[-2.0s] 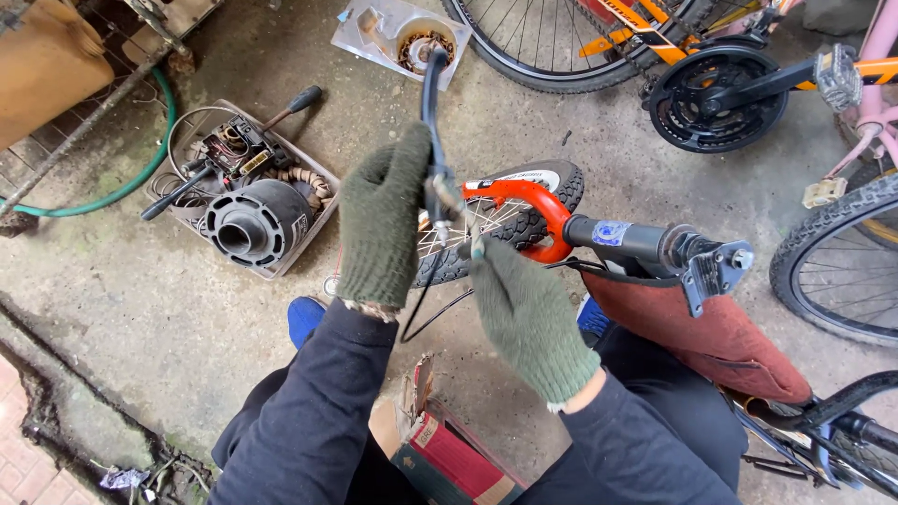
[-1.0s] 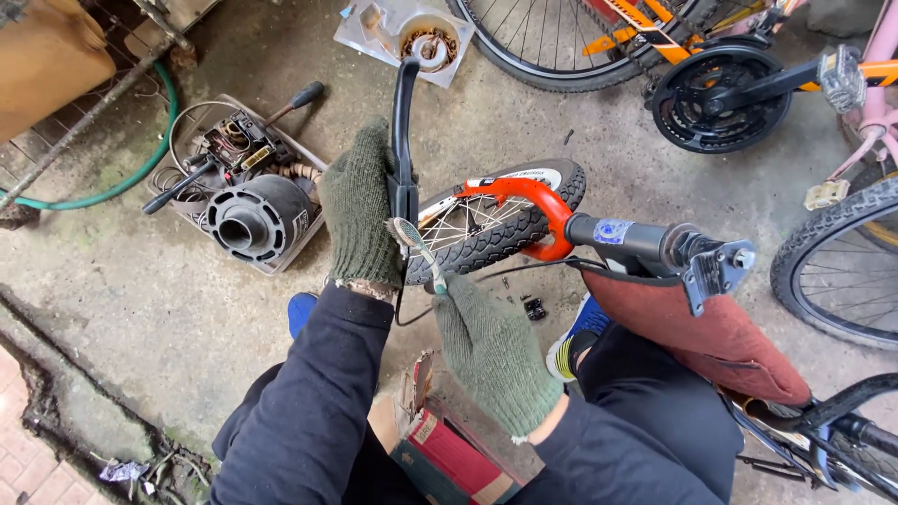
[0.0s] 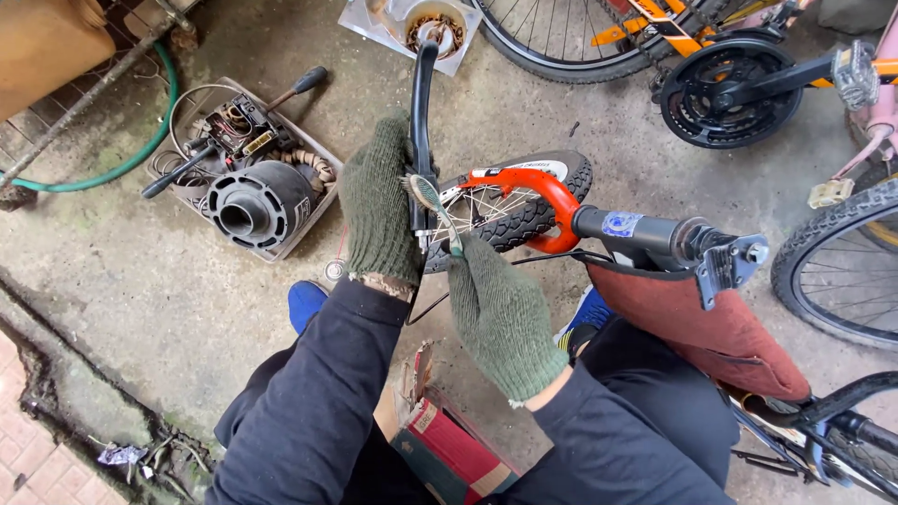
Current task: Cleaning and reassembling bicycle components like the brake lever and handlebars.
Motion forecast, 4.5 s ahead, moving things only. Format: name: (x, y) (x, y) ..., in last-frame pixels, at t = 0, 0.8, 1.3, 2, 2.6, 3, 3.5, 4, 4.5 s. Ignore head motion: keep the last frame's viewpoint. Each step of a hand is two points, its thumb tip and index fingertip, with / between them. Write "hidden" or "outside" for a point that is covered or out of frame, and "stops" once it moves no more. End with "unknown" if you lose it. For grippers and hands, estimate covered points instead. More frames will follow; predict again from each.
black brake lever with cable: (422, 168) (404, 166) (418, 170) (502, 140) (469, 135) (463, 133) (487, 158) (489, 162) (475, 147)
old white-green toothbrush: (445, 217) (445, 214) (458, 217) (541, 169) (510, 202) (506, 203) (519, 197) (520, 192) (510, 207)
left hand: (386, 123)/(402, 152) (399, 141)/(398, 123) (374, 107)/(402, 156) (487, 168)/(481, 111) (461, 166)/(456, 114) (453, 160)/(449, 111) (467, 175)/(469, 126) (466, 180)/(471, 134) (461, 174)/(462, 126)
right hand: (453, 266)/(446, 251) (455, 273)/(461, 241) (458, 273)/(457, 251) (526, 247)/(526, 211) (514, 278)/(507, 253) (511, 285)/(506, 254) (528, 284)/(501, 261) (530, 274)/(511, 254) (513, 273)/(499, 262)

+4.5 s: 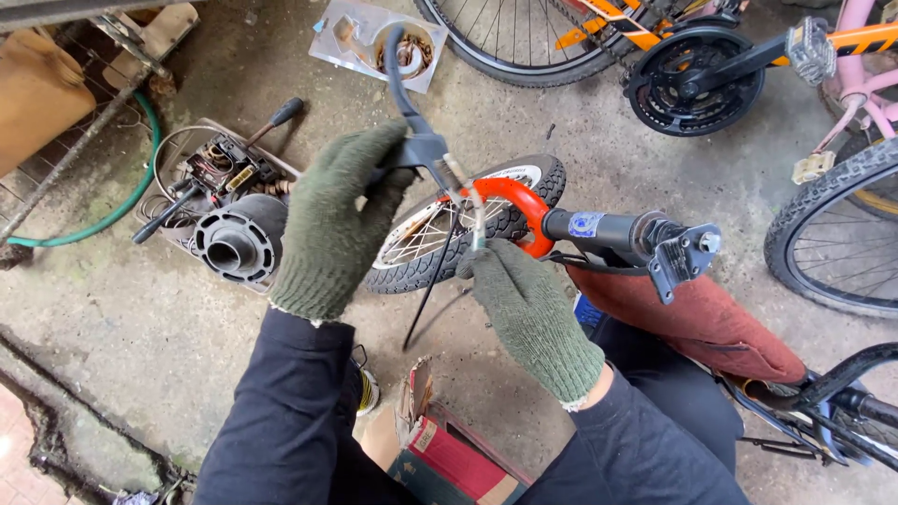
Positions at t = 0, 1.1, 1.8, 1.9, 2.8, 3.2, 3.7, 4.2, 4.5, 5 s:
black brake lever with cable: (422, 146) (427, 149) (407, 135) (421, 143) (393, 121) (394, 135) (406, 171) (398, 212) (389, 214) (400, 224)
old white-green toothbrush: (474, 202) (484, 197) (468, 211) (476, 194) (443, 223) (469, 183) (452, 202) (446, 209) (419, 243) (471, 188)
left hand: (413, 175)/(405, 127) (421, 178)/(406, 134) (401, 165)/(371, 126) (418, 175)/(389, 130) (395, 153)/(366, 116) (375, 135)/(354, 107) (378, 137)/(358, 113) (383, 160)/(396, 140) (394, 163)/(383, 137) (383, 164)/(393, 138)
right hand: (483, 267)/(471, 258) (486, 281)/(475, 253) (471, 288)/(463, 262) (478, 276)/(471, 250) (471, 275)/(461, 259) (471, 233)/(470, 220) (462, 258)/(449, 248) (469, 248)/(472, 231) (446, 269)/(455, 252) (480, 225)/(492, 216)

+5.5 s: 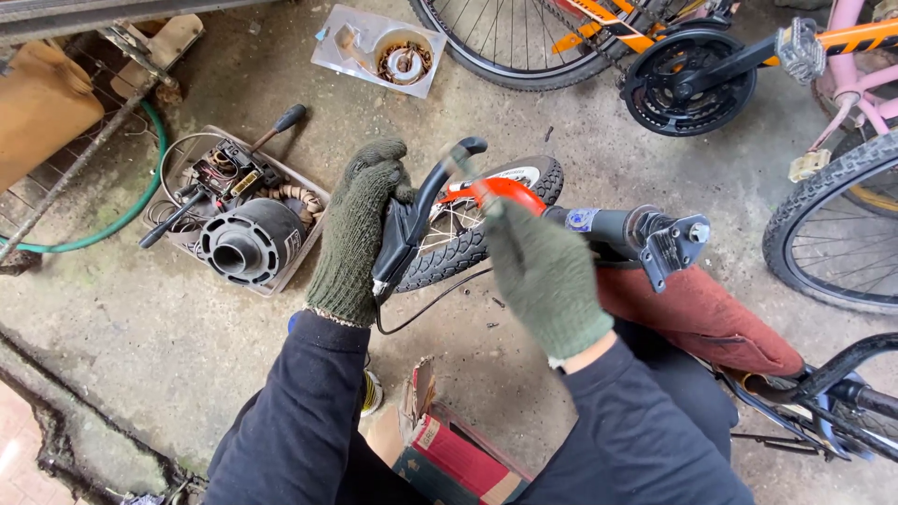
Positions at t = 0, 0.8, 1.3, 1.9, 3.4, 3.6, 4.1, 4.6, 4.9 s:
black brake lever with cable: (404, 222) (441, 224) (500, 194) (417, 195) (390, 217) (397, 225) (387, 202) (386, 174) (409, 186)
old white-green toothbrush: (476, 180) (507, 190) (586, 193) (480, 191) (443, 236) (450, 243) (443, 241) (455, 215) (457, 208)
left hand: (371, 172)/(392, 151) (429, 177)/(426, 143) (484, 261)/(484, 178) (392, 196)/(420, 153) (365, 188)/(397, 177) (392, 190)/(406, 175) (353, 165)/(377, 160) (364, 142)/(379, 144) (389, 158)/(402, 150)
right hand: (483, 225)/(482, 219) (453, 251)/(463, 239) (492, 218)/(523, 213) (507, 233)/(501, 208) (468, 296)/(443, 288) (476, 285)/(456, 285) (466, 282)/(449, 284) (482, 282)/(464, 282) (483, 268)/(467, 270)

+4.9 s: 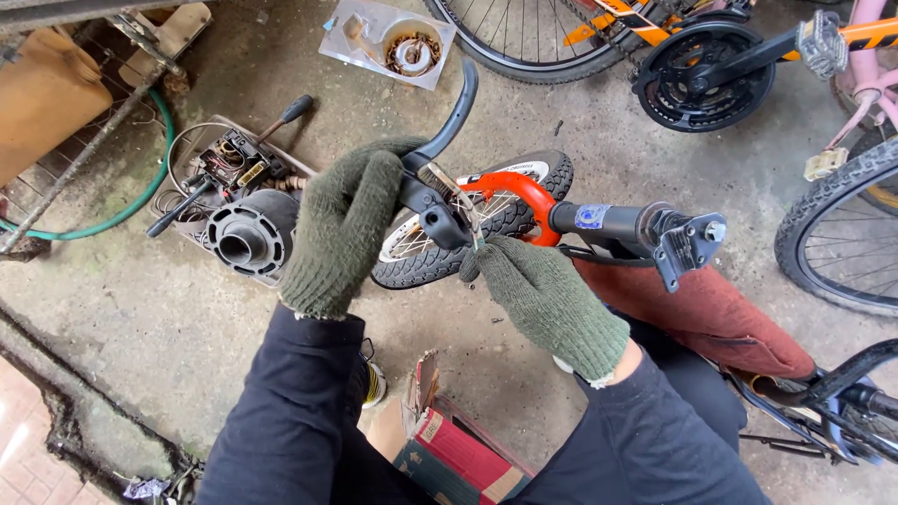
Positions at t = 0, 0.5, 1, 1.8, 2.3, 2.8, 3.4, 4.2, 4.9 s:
black brake lever with cable: (417, 182) (392, 168) (378, 154) (438, 168) (410, 157) (420, 156) (412, 195) (428, 190) (452, 192)
old white-green toothbrush: (466, 205) (466, 214) (471, 214) (474, 175) (459, 186) (463, 189) (447, 202) (475, 178) (495, 178)
left hand: (396, 153)/(410, 145) (371, 138)/(394, 133) (351, 134)/(371, 105) (441, 166)/(435, 138) (426, 162)/(423, 124) (413, 162)/(415, 150) (415, 185)/(423, 135) (409, 169)/(420, 122) (445, 173)/(466, 122)
right hand: (491, 267)/(475, 269) (494, 274)/(473, 278) (492, 263)/(485, 254) (485, 235)/(487, 223) (474, 239)/(484, 229) (482, 239)/(483, 217) (450, 253)/(462, 231) (481, 239)/(488, 214) (493, 244)/(503, 222)

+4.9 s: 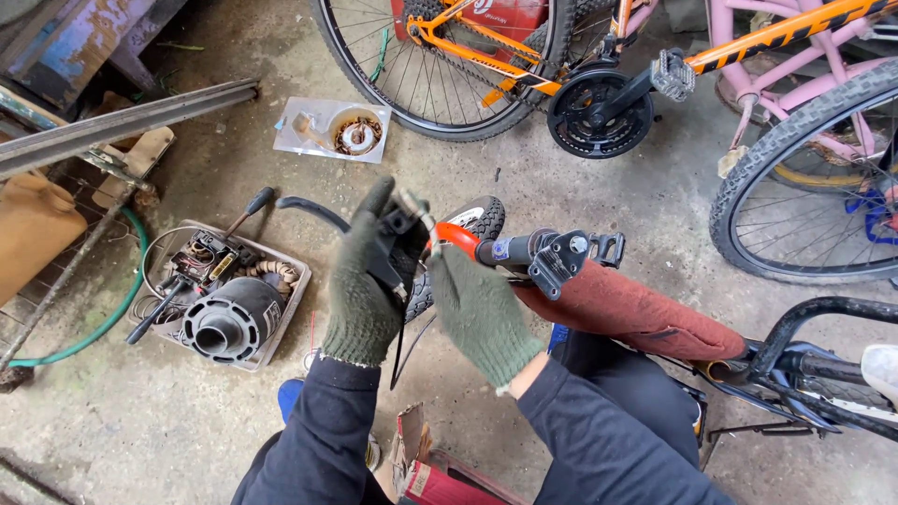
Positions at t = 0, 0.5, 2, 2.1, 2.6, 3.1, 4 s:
black brake lever with cable: (384, 241) (378, 245) (402, 247) (395, 245) (381, 254) (378, 251) (378, 232)
old white-green toothbrush: (427, 223) (408, 248) (427, 219) (423, 224) (407, 247) (410, 230) (420, 239)
left hand: (372, 227)/(388, 183) (346, 201)/(380, 178) (373, 207)/(387, 186) (367, 209)/(379, 185) (365, 201)/(372, 184) (349, 213)/(361, 186) (393, 241)/(355, 180)
right hand: (435, 279)/(442, 259) (422, 298)/(430, 276) (433, 287)/(430, 264) (433, 288)/(430, 269) (420, 297)/(425, 296) (417, 283)/(427, 275) (438, 307)/(425, 282)

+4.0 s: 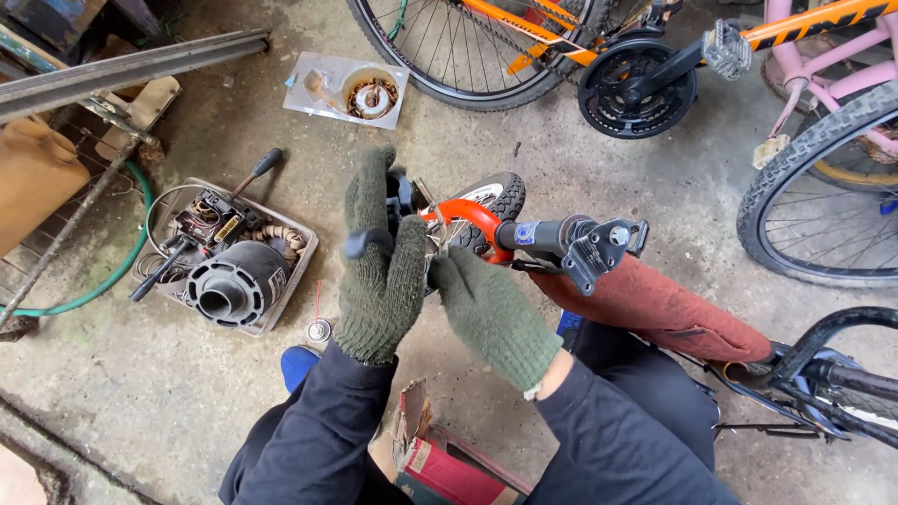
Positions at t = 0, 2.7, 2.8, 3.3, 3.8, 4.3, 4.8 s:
black brake lever with cable: (397, 208) (377, 197) (385, 197) (406, 204) (414, 215) (419, 207) (402, 193)
old white-green toothbrush: (436, 216) (416, 244) (423, 227) (428, 228) (442, 235) (449, 226) (444, 219)
left hand: (412, 218)/(375, 149) (344, 163)/(388, 157) (350, 168)/(401, 153) (378, 174)/(413, 182) (389, 183)/(430, 184) (392, 189)/(429, 189) (374, 144)/(377, 151)
right hand: (451, 289)/(439, 262) (421, 317)/(409, 306) (425, 276)/(417, 299) (444, 267)/(452, 261) (459, 271)/(468, 264) (464, 270)/(467, 248) (472, 276)/(447, 251)

